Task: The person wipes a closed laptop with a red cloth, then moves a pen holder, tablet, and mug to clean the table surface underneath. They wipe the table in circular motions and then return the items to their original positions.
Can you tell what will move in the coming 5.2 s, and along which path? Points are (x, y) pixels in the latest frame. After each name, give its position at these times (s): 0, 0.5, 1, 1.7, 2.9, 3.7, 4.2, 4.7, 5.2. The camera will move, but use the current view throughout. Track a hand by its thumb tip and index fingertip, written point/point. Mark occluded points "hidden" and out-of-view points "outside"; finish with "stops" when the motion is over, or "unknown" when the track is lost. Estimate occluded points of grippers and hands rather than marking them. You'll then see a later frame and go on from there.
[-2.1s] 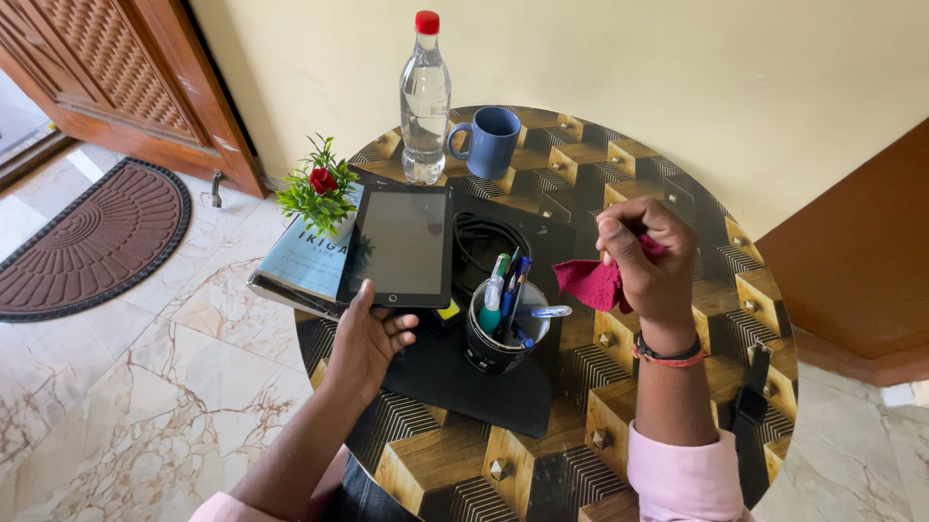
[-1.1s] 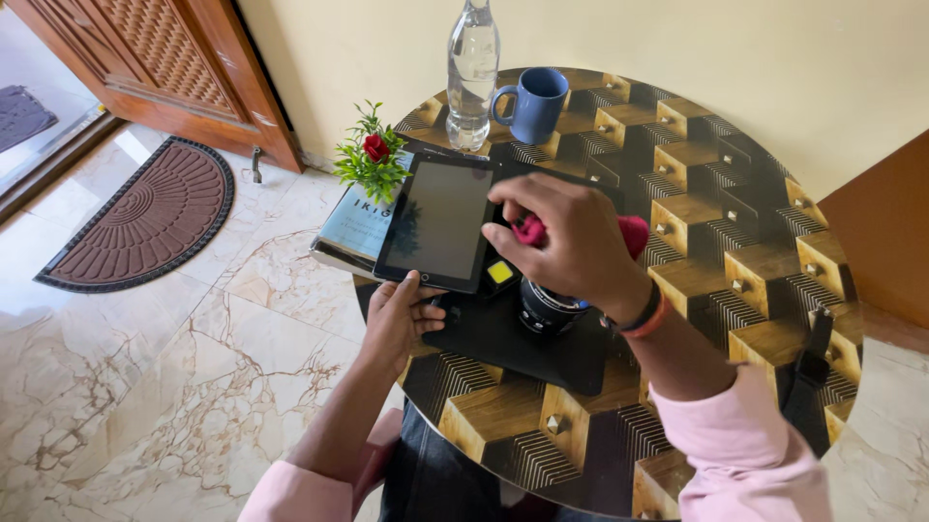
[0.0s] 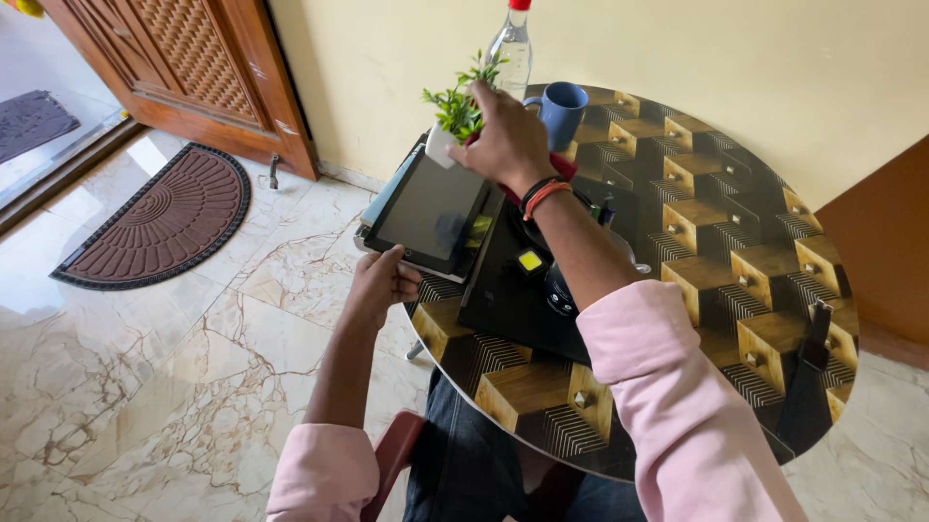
red cloth: (559, 167) (550, 199) (570, 170) (640, 158) (657, 235) (644, 251) (661, 258) (728, 229) outside
small potted plant with red flower: (456, 119) (446, 169) stops
blue mug: (562, 115) (562, 115) (562, 115) (566, 113) (619, 185) stops
left hand: (399, 242)/(409, 257) (386, 235)/(343, 232) (413, 257)/(359, 230) (414, 263)/(357, 232) (394, 261)/(348, 234) (555, 414)/(569, 377) (555, 417)/(568, 383) (543, 421)/(547, 380) (540, 426)/(544, 395)
right hand: (450, 147)/(470, 94) (457, 194)/(451, 135) (487, 164)/(481, 126) (564, 126)/(581, 116) (643, 210)/(680, 176) (625, 245)/(661, 219) (644, 256)/(678, 229) (712, 229)/(736, 214) outside

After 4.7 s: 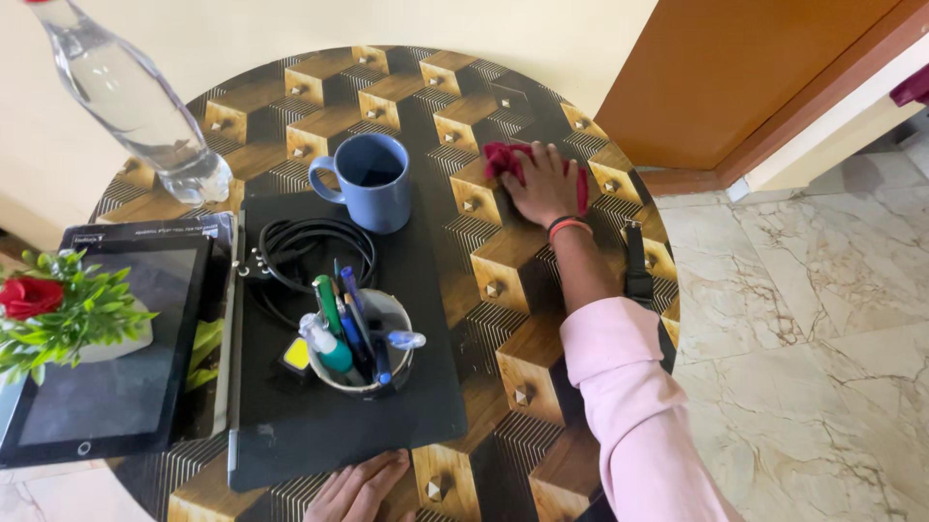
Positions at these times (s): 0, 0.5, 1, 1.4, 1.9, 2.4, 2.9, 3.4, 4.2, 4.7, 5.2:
red cloth: (520, 165) (716, 195) (626, 285) (591, 284) (447, 327) (437, 338) (438, 320) (486, 286) (575, 256) (648, 411) (616, 246)
black smartwatch: (639, 284) (639, 284) (614, 266) (614, 351) (447, 389) (436, 394) (432, 387) (419, 316) stops
left hand: (413, 501)/(396, 453) (410, 511)/(400, 474) (408, 519)/(408, 490) (413, 521)/(410, 491) (412, 521)/(411, 486) (409, 516)/(408, 484) (407, 515)/(408, 483) (400, 498)/(398, 473) (408, 507)/(408, 482) outside/(481, 514) (594, 383)/(594, 351)
right hand: (505, 172)/(521, 145) (712, 207)/(727, 207) (614, 297)/(639, 291) (590, 307)/(599, 278) (428, 353)/(415, 303) (422, 371)/(414, 317) (427, 352)/(433, 301) (474, 322)/(476, 271) (569, 275)/(573, 234) (667, 361)/(601, 361) (566, 282)/(583, 244)

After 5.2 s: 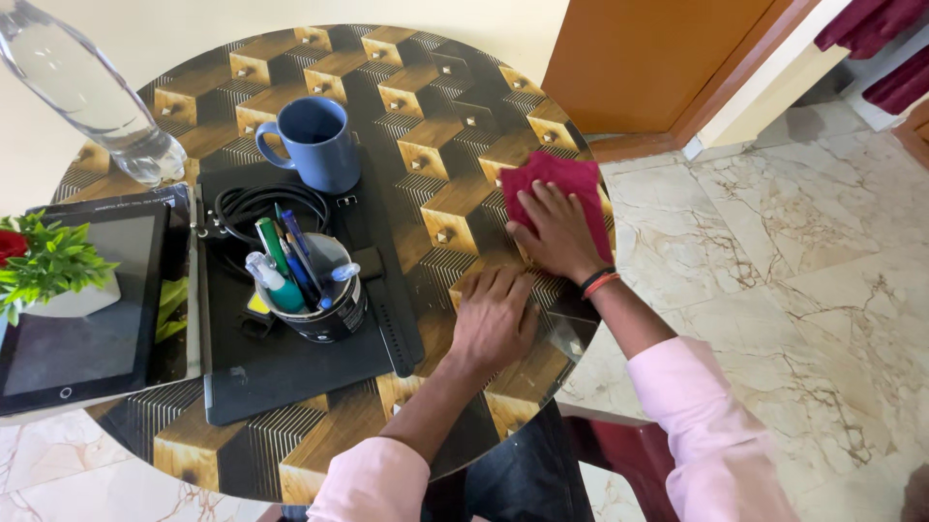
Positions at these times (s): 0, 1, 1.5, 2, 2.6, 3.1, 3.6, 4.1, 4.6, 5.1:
red cloth: (555, 188) (435, 87) (496, 123) (571, 154) (535, 199) (562, 133) (480, 102) (402, 121) (411, 134) (450, 114)
left hand: (534, 305)/(531, 276) (528, 316)/(531, 274) (538, 325)/(530, 285) (538, 327)/(531, 286) (537, 328)/(528, 287) (541, 329)/(532, 286) (536, 333)/(533, 294) (541, 329)/(540, 281) (542, 331)/(542, 284) (535, 335)/(537, 291)
right hand: (511, 227)/(526, 192) (390, 123)/(402, 90) (458, 162)/(466, 129) (525, 179)/(541, 147) (518, 235)/(514, 204) (526, 145)/(547, 119) (448, 117)/(464, 87) (371, 146)/(382, 110) (379, 164)/(388, 128) (418, 134)/(434, 101)

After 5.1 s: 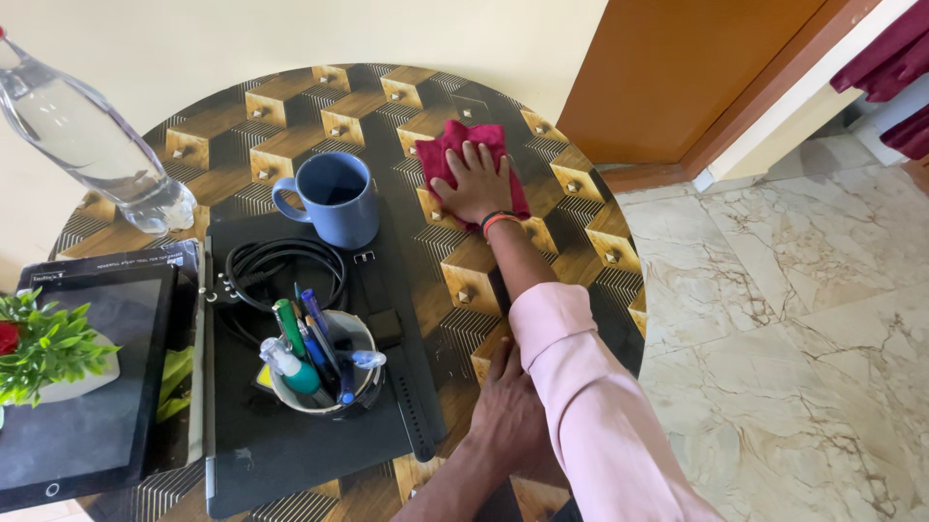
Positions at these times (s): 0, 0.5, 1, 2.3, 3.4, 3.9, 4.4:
red cloth: (469, 162) (528, 154) (555, 172) (589, 294) (470, 354) (446, 233) (492, 138)
left hand: (561, 406)/(562, 357) (571, 403)/(564, 352) (568, 405)/(563, 356) (512, 335)/(524, 317) (596, 429)/(587, 398) (559, 382)/(526, 327) (545, 365)/(504, 323)
right hand: (435, 183)/(452, 148) (494, 164)/(513, 134) (521, 183)/(541, 154) (553, 327)/(571, 282) (460, 428)/(446, 367) (420, 287)/(415, 236) (457, 154)/(473, 124)

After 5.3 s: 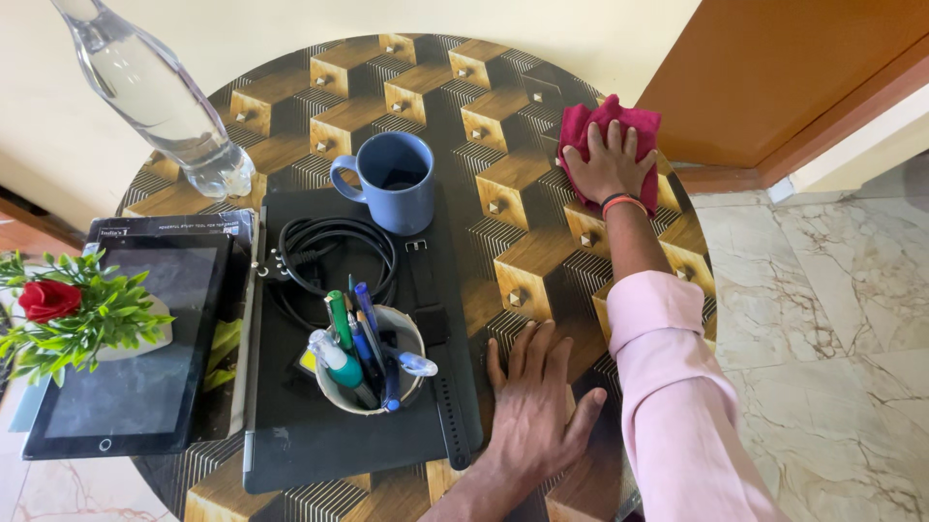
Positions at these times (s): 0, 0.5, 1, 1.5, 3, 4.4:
red cloth: (610, 142) (642, 170) (660, 196) (656, 262) (659, 186) (518, 142)
right hand: (568, 151)/(594, 124) (600, 179)/(628, 152) (619, 205)/(648, 177) (612, 285)/(639, 244) (627, 202)/(655, 171) (479, 163)/(498, 126)

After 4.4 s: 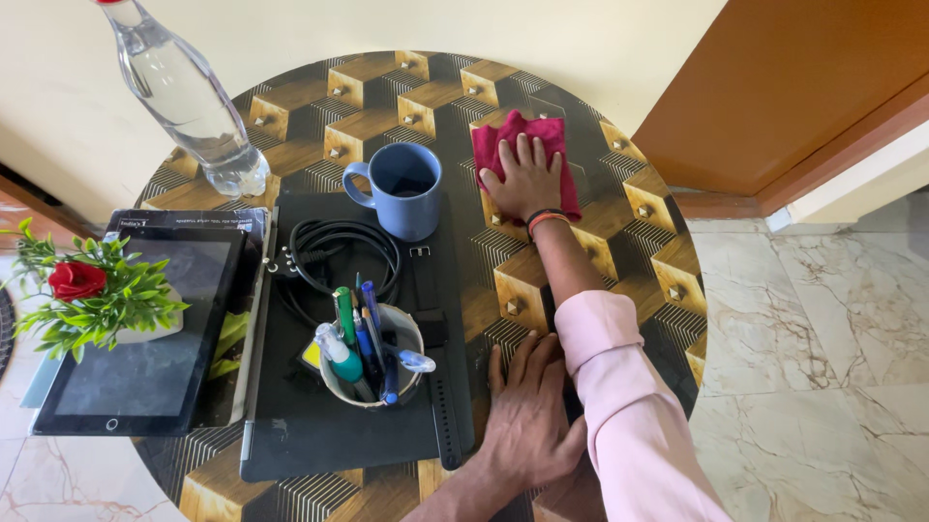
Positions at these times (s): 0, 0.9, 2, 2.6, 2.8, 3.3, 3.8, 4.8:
red cloth: (523, 157) (513, 200) (520, 236) (524, 382) (623, 301) (596, 304) (622, 211) (514, 237)
left hand: (585, 415)/(559, 361) (566, 425)/(562, 381) (562, 414)/(567, 397) (494, 512)/(500, 501) (425, 511)/(429, 494) (416, 521)/(418, 497) (425, 512)/(424, 499) (404, 492)/(410, 482)
right hand: (484, 175)/(505, 141) (474, 226)/(493, 186) (480, 263)/(497, 217) (536, 353)/(512, 328) (660, 285)/(629, 266) (605, 301)/(619, 270) (596, 214)/(625, 184) (480, 258)/(499, 214)

